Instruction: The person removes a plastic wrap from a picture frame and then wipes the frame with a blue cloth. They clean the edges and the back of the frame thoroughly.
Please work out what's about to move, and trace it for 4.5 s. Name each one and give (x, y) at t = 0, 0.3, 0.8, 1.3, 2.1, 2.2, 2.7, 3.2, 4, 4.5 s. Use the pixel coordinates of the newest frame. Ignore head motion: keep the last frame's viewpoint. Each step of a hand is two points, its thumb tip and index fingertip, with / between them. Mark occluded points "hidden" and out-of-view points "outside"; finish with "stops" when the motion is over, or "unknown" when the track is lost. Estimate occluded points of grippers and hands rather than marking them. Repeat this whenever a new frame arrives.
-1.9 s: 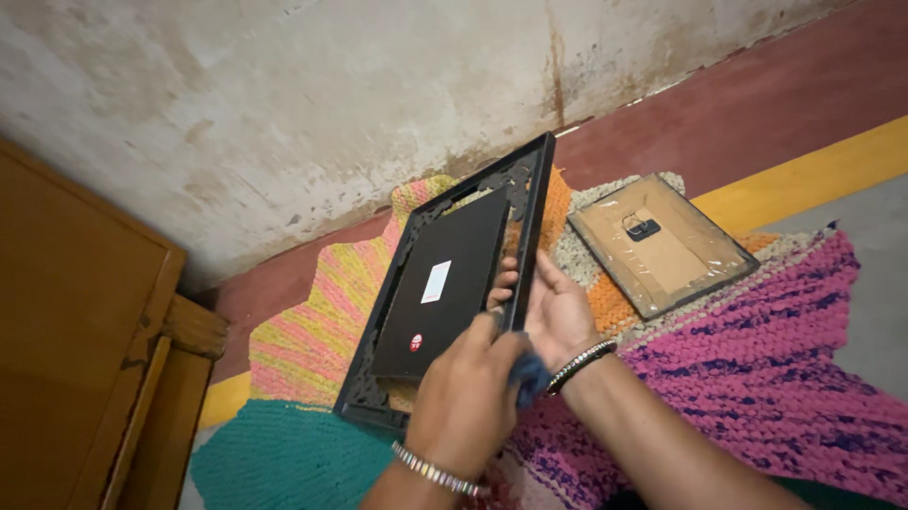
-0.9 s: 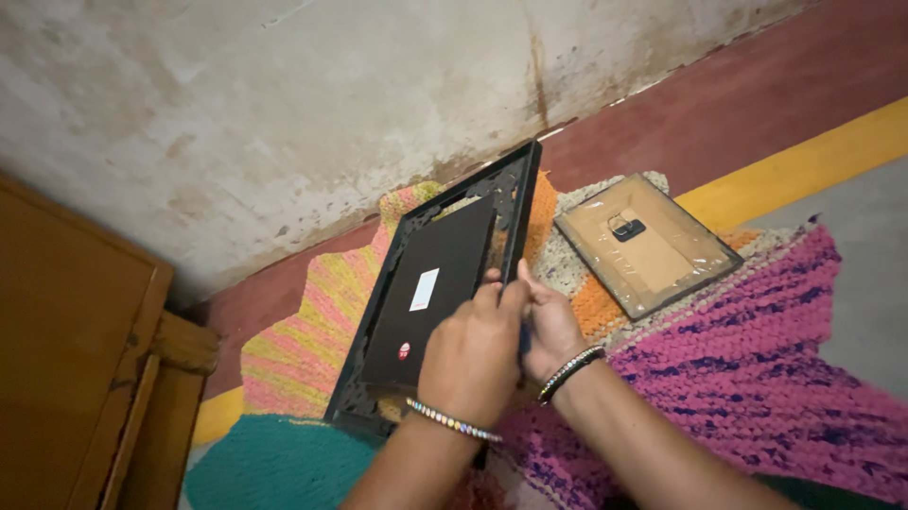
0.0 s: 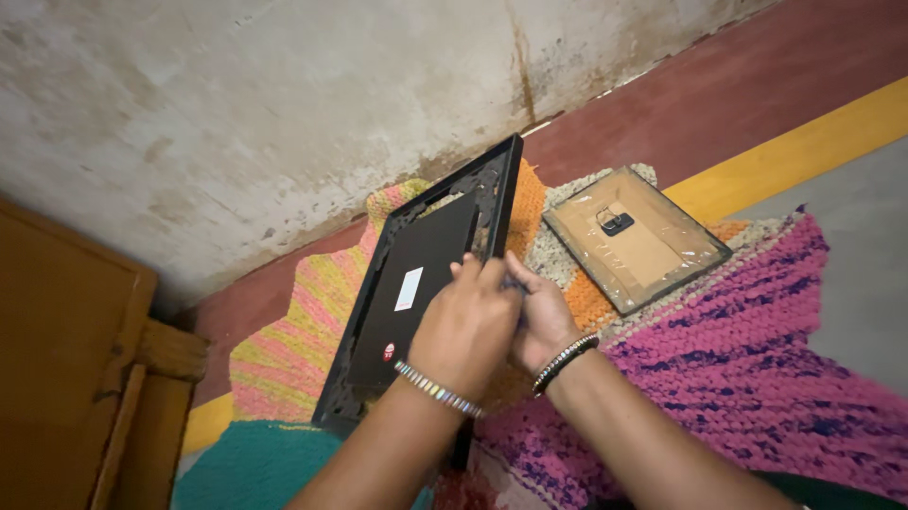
black ornate picture frame: (423, 295) (427, 294) (429, 296) (430, 298) (436, 295) (436, 296) (432, 303) (417, 306) (374, 292) (371, 273)
blue cloth: (512, 289) (510, 323) (518, 311) (521, 308) (523, 311) (524, 293) (521, 333) (508, 282) (400, 355) (305, 287)
left hand: (502, 311)/(503, 305) (489, 329)/(494, 328) (497, 344)/(498, 343) (503, 316)/(517, 305) (506, 322)/(518, 316) (510, 291)/(520, 284) (497, 360)/(517, 335) (491, 307)/(506, 275) (375, 380)/(382, 368) (305, 322)/(269, 277)
right hand: (510, 253)/(469, 263) (510, 257)/(462, 265) (548, 235)/(477, 246) (554, 235)/(486, 247) (555, 243)/(491, 254) (553, 236)/(489, 248) (524, 253)/(488, 258) (520, 245)/(499, 270) (506, 284)/(506, 279) (475, 285)/(443, 280)

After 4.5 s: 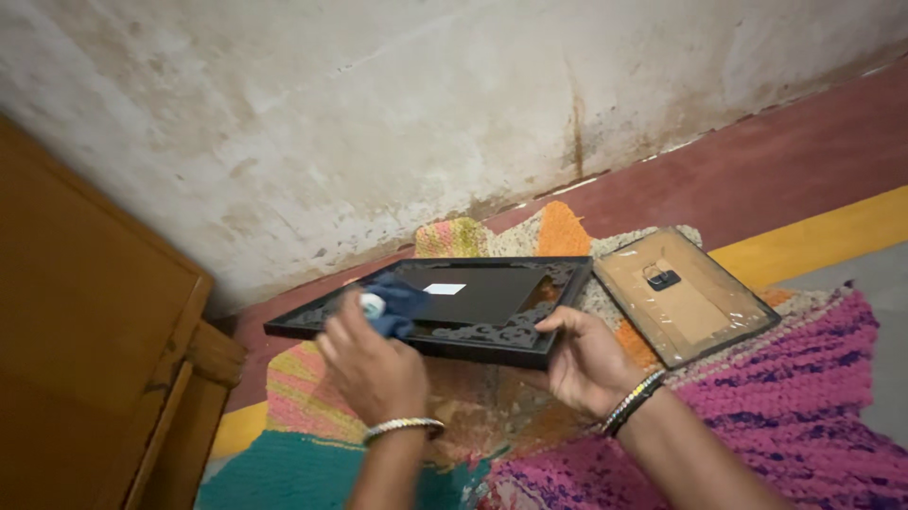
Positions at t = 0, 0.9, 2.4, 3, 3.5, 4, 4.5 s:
black ornate picture frame: (445, 300) (429, 300) (427, 297) (426, 290) stops
blue cloth: (389, 306) (376, 311) (339, 319) (403, 332) (409, 337) (379, 296) (419, 293)
left hand: (384, 338)/(360, 292) (363, 337)/(373, 315) (328, 324)/(305, 301) (398, 340)/(394, 308) (380, 301)/(362, 295) (360, 271)/(354, 259) (422, 303)/(412, 272)
right hand: (544, 325)/(511, 316) (521, 328)/(494, 313) (515, 322)/(496, 311) (523, 311)/(503, 303) (522, 313)/(502, 305) (516, 326)/(493, 311) (525, 314)/(502, 303)

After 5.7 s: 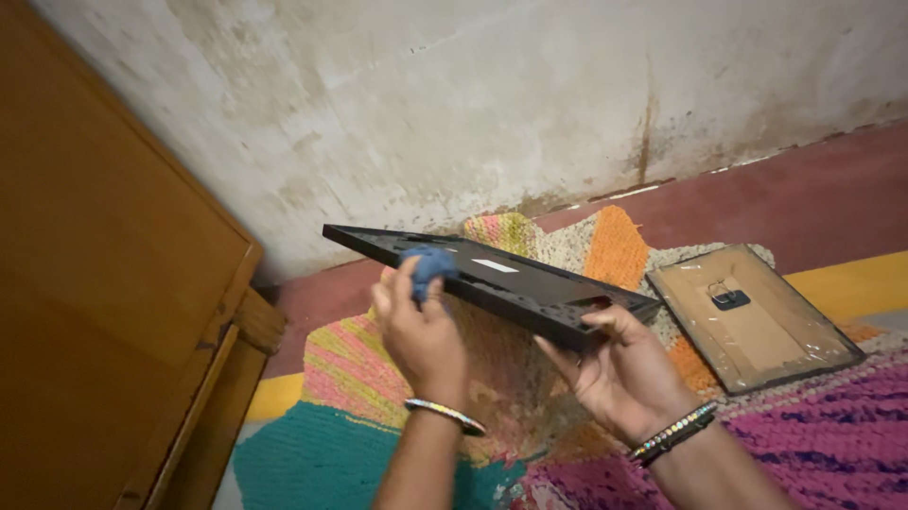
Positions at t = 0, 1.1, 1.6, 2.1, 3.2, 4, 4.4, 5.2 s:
black ornate picture frame: (495, 278) (493, 267) (493, 262) (531, 243) (500, 232) (496, 203) (495, 211) (515, 179)
blue cloth: (428, 269) (551, 298) (579, 294) (488, 223) (482, 175) (585, 198) (525, 139) (652, 165)
left hand: (435, 276)/(417, 255) (534, 337)/(547, 290) (596, 334)/(598, 287) (479, 243)/(502, 209) (464, 217)/(487, 170) (569, 226)/(585, 192) (517, 193)/(532, 142) (604, 209)/(640, 140)
right hand: (586, 316)/(569, 303) (593, 308)/(577, 303) (590, 294)/(559, 294) (617, 281)/(662, 217) (603, 276)/(622, 265) (617, 258)/(654, 261) (599, 256)/(634, 258) (635, 252)/(634, 232)

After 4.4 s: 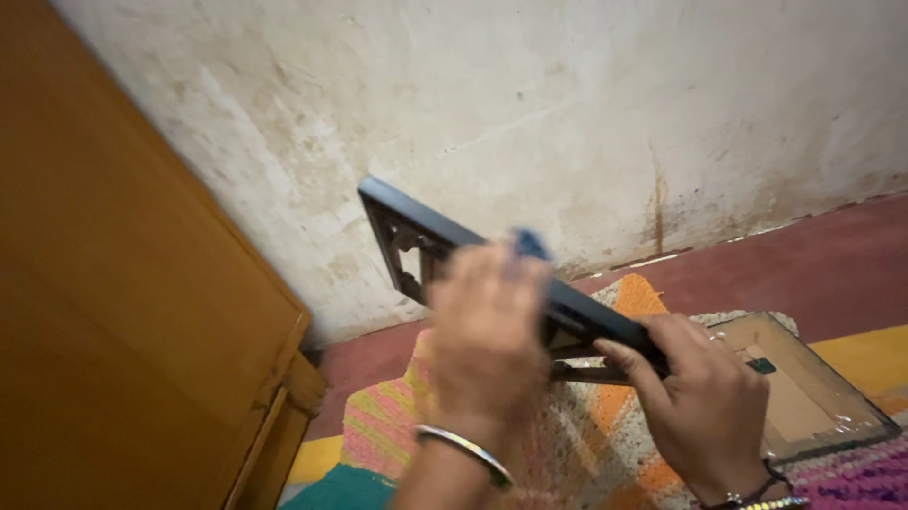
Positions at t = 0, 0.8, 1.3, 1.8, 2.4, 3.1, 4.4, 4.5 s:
black ornate picture frame: (511, 300) (526, 275) (539, 274) (557, 256) (547, 263) (536, 275) (519, 309) (506, 318)
blue cloth: (529, 249) (635, 269) (567, 211) (625, 210) (603, 216) (579, 222) (582, 322) (560, 318)
left hand: (525, 292)/(535, 252) (599, 304)/(623, 249) (548, 232)/(566, 194) (597, 247)/(629, 210) (612, 276)/(644, 253) (567, 244)/(576, 220) (618, 278)/(595, 292) (595, 277)/(577, 292)
right hand: (605, 341)/(638, 342) (634, 339)/(634, 319) (637, 342)/(637, 305) (644, 346)/(645, 328) (639, 354)/(637, 328) (628, 357)/(627, 344) (623, 375)/(617, 345) (613, 374)/(602, 344)

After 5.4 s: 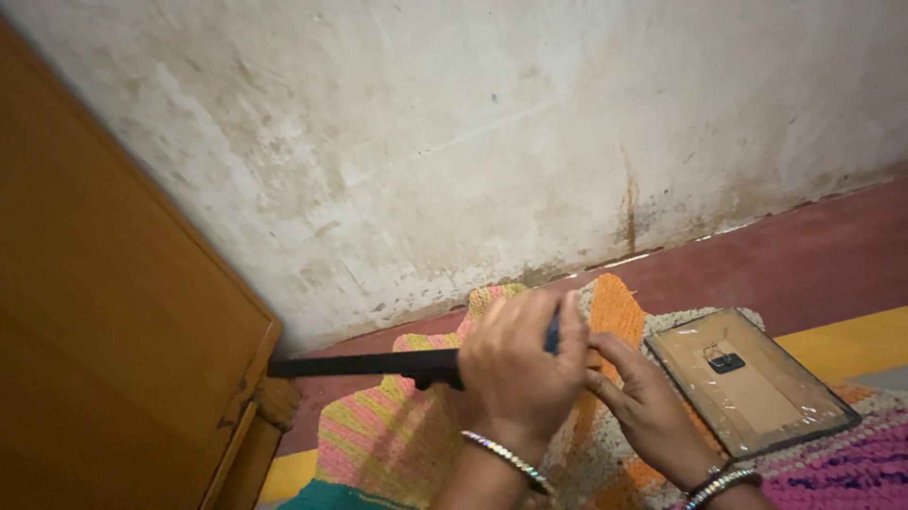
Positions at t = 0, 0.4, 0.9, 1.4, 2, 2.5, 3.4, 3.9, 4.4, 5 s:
black ornate picture frame: (433, 367) (440, 341) (493, 327) (487, 305) (478, 299) (485, 323) (487, 302) (493, 308) (487, 298) (491, 298)
blue cloth: (553, 331) (505, 317) (547, 236) (609, 261) (482, 205) hidden hidden hidden (627, 286) (578, 253)
left hand: (569, 297)/(559, 320) (512, 278)/(512, 295) (534, 202)/(531, 212) (627, 300)/(622, 265) (508, 167)/(478, 206) (506, 208)/(490, 235) (584, 255)/(571, 244) (463, 195)/(454, 200) (677, 306)/(651, 293) (632, 289)/(620, 271)
right hand: (576, 374)/(571, 343) (556, 391)/(548, 360) (577, 372)/(585, 350) (583, 369)/(602, 326) (600, 352)/(604, 324) (595, 341)/(628, 344) (606, 334)/(643, 321) (597, 329)/(640, 332) (642, 316)/(649, 319) (625, 338)/(641, 327)

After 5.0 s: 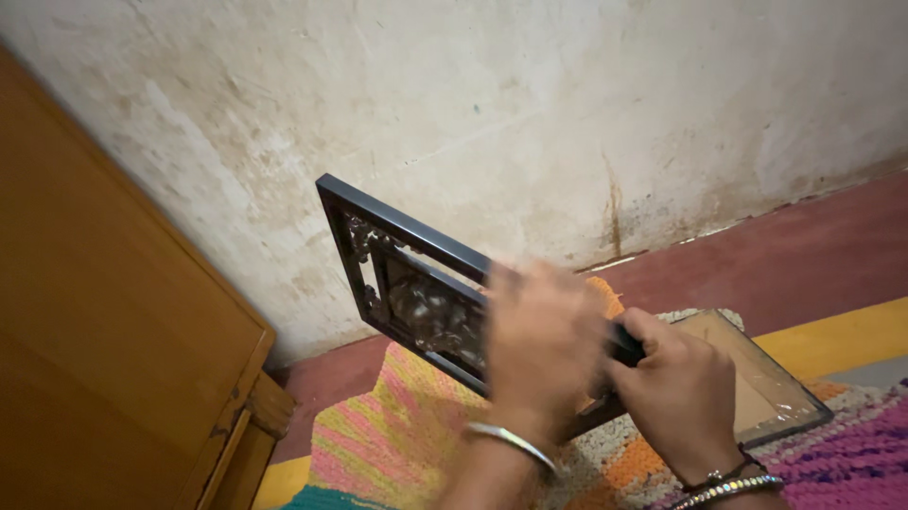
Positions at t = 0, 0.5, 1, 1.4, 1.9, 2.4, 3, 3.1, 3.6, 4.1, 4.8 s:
black ornate picture frame: (468, 315) (472, 317) (469, 326) (460, 313) (444, 331) (467, 338) (470, 328) (471, 329) (480, 328) (477, 327) (470, 330)
blue cloth: (547, 271) (509, 247) (467, 241) (616, 296) (580, 310) (564, 312) (587, 310) (582, 309) (523, 361) (546, 365) (512, 349)
left hand: (600, 306)/(590, 287) (513, 255)/(507, 230) (469, 257)/(472, 238) (616, 331)/(622, 300) (579, 314)/(586, 299) (545, 307)/(553, 294) (581, 331)/(581, 300) (588, 345)/(594, 310) (616, 382)/(621, 325) (619, 393)/(615, 336) (591, 377)/(597, 323)
right hand: (598, 352)/(613, 341) (577, 347)/(609, 344) (571, 350)/(608, 347) (612, 351)/(615, 316) (560, 382)/(555, 353) (556, 382)/(559, 341) (576, 358)/(579, 345) (575, 367)/(576, 345) (589, 381)/(586, 364) (601, 398)/(595, 404) (598, 403)/(575, 381)

